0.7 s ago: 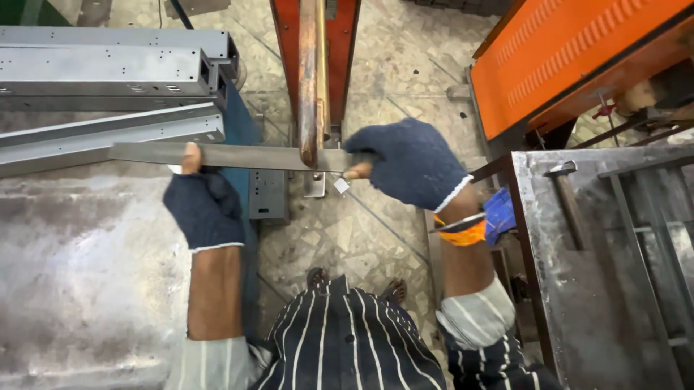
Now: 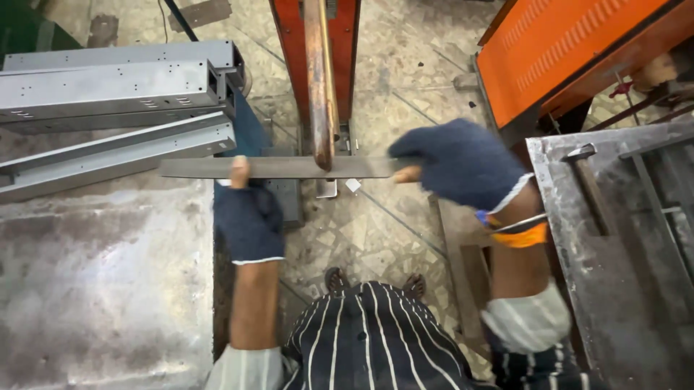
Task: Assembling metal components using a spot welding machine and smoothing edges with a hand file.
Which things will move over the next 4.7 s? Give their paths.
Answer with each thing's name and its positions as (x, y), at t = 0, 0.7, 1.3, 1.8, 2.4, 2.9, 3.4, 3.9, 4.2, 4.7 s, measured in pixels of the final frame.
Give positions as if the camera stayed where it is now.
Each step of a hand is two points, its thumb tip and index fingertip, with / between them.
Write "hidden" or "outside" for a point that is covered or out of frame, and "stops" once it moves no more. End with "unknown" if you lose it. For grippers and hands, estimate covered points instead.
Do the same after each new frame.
long flat metal hand file: (320, 167) (304, 166) (333, 207) (338, 199) (346, 190) (347, 182) (365, 154) (361, 148) (342, 161) (332, 155)
left hand: (233, 159)/(240, 186) (221, 164)/(234, 185) (272, 192)/(274, 211) (272, 168)/(272, 175) (283, 150)/(283, 169) (297, 159)/(288, 176) (289, 183)/(287, 206) (288, 193)/(293, 216) (271, 193)/(276, 208) (266, 188)/(274, 200)
right hand: (394, 178)/(393, 156) (376, 169)/(376, 159) (387, 242)/(387, 204) (392, 248)/(391, 216) (416, 238)/(390, 205) (428, 212)/(395, 193) (401, 132)/(407, 133) (393, 123)/(411, 120) (383, 137)/(394, 138) (379, 119)/(387, 117)

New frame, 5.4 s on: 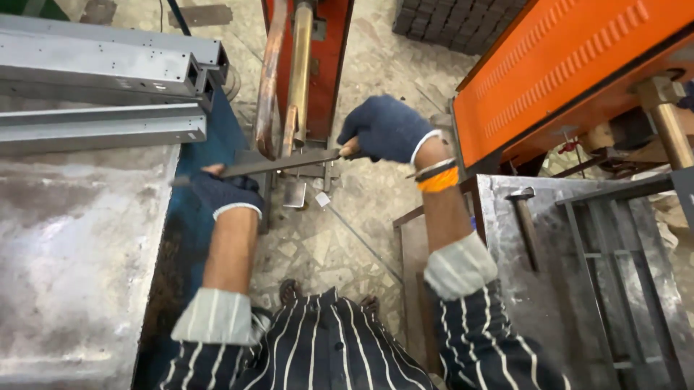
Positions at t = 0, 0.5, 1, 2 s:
long flat metal hand file: (291, 161) (276, 164) (295, 167) (320, 229)
left hand: (207, 162)/(212, 175) (205, 99)/(205, 109) (243, 149)/(237, 158) (261, 215)/(262, 218)
right hand: (343, 150)/(342, 143) (340, 219)/(318, 189) (383, 205)/(360, 176) (373, 237)/(368, 225)

